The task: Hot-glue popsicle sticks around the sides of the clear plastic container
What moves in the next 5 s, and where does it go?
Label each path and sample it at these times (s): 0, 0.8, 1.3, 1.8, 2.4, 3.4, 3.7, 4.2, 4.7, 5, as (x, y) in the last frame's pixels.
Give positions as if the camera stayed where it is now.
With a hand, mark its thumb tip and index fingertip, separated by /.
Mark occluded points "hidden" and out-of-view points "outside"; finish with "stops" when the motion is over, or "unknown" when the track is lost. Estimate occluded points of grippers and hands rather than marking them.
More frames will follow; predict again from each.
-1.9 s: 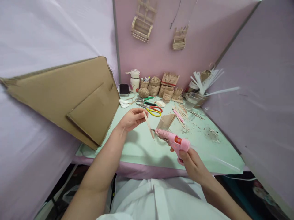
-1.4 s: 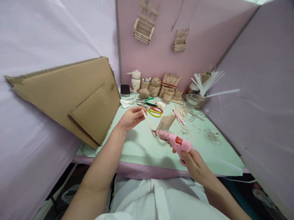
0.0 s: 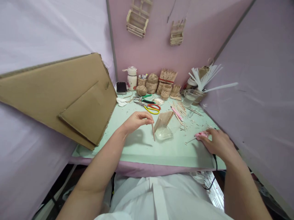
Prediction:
wooden popsicle stick: (153, 131) (164, 138) (165, 134) (168, 137) (167, 136) (167, 135) stops
left hand: (154, 122)/(153, 123) (156, 118)/(164, 111) (161, 123)/(164, 125) (167, 128)/(171, 125) (167, 128)/(171, 126) (167, 128)/(171, 126) (166, 130)/(172, 125) (165, 133)/(174, 124) stops
right hand: (197, 134)/(203, 132) (169, 131)/(168, 132) (173, 131)/(171, 132) (174, 135)/(172, 136) (171, 134)/(170, 136) (172, 133)/(171, 135) (172, 131)/(171, 132) (171, 129)/(170, 130) stops

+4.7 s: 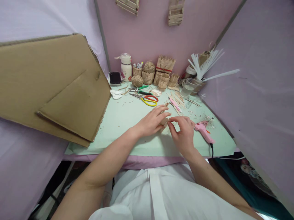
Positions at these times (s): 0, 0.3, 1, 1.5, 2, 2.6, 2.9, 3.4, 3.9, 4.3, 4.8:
clear plastic container with popsicle sticks: (164, 123) (165, 124) (164, 123) (167, 121) (168, 119) (163, 115) (163, 113) (163, 114) (163, 114) (164, 114) (165, 115)
left hand: (163, 125)/(172, 116) (163, 125)/(172, 116) (164, 128)/(170, 106) (163, 133)/(161, 105) (169, 126)/(165, 107) (166, 118)/(153, 103) (165, 117)/(154, 103) (166, 118)/(155, 104) (166, 118)/(154, 105) (167, 119)/(156, 102) (168, 122)/(158, 102)
right hand: (170, 121)/(169, 122) (169, 121)/(169, 121) (169, 122)/(169, 121) (167, 129)/(182, 111) (172, 122)/(179, 109) (165, 127)/(181, 106) (164, 128)/(171, 109) (166, 127)/(171, 110) (166, 127)/(171, 110) (167, 126)/(177, 108) (167, 124)/(176, 108)

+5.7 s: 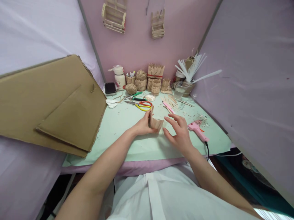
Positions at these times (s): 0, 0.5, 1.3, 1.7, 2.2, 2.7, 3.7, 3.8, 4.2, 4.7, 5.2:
right hand: (165, 127)/(164, 118) (164, 120)/(162, 121) (164, 120)/(163, 122) (165, 123)/(162, 118) (166, 125)/(160, 121) (168, 125)/(160, 121) (161, 131)/(173, 111) (160, 129)/(173, 110) (163, 123)/(181, 104) (158, 132)/(172, 113) (162, 123)/(182, 104)

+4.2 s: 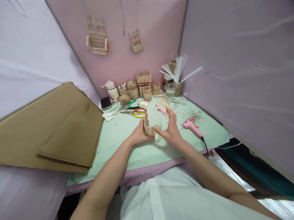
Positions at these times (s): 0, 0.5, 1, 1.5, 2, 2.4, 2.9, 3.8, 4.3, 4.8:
clear plastic container with popsicle sticks: (153, 127) (154, 127) (153, 127) (153, 126) (154, 128) (151, 126) (148, 126) stops
left hand: (155, 138)/(147, 117) (154, 140)/(147, 117) (154, 140)/(147, 116) (155, 140)/(148, 117) (153, 140)/(148, 114) (146, 134)/(148, 121) (146, 136)/(144, 127) (136, 118)/(139, 120) (134, 118)/(136, 121) (133, 118)/(136, 121)
right hand: (154, 127)/(166, 107) (155, 136)/(163, 116) (154, 128)/(168, 107) (155, 134)/(164, 114) (154, 137)/(162, 117) (156, 136)/(163, 117) (155, 136)/(159, 118) (175, 107)/(176, 109) unknown

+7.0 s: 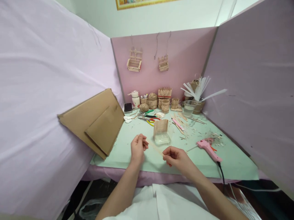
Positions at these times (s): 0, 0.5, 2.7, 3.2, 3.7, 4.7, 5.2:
wooden popsicle stick: (156, 148) (155, 146) hidden hidden (160, 142) (153, 138) (149, 131)
left hand: (143, 132)/(145, 138) (150, 138)/(150, 136) unknown

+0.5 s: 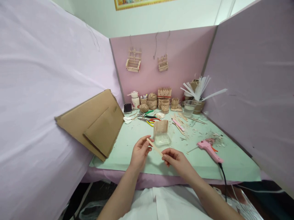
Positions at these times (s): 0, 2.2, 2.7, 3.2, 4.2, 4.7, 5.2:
pink hot glue gun: (209, 150) (209, 150) (209, 150) (209, 150) (209, 150) (209, 147) (207, 129)
wooden popsicle stick: (155, 148) hidden hidden (160, 143) (153, 139) (149, 132) (148, 133)

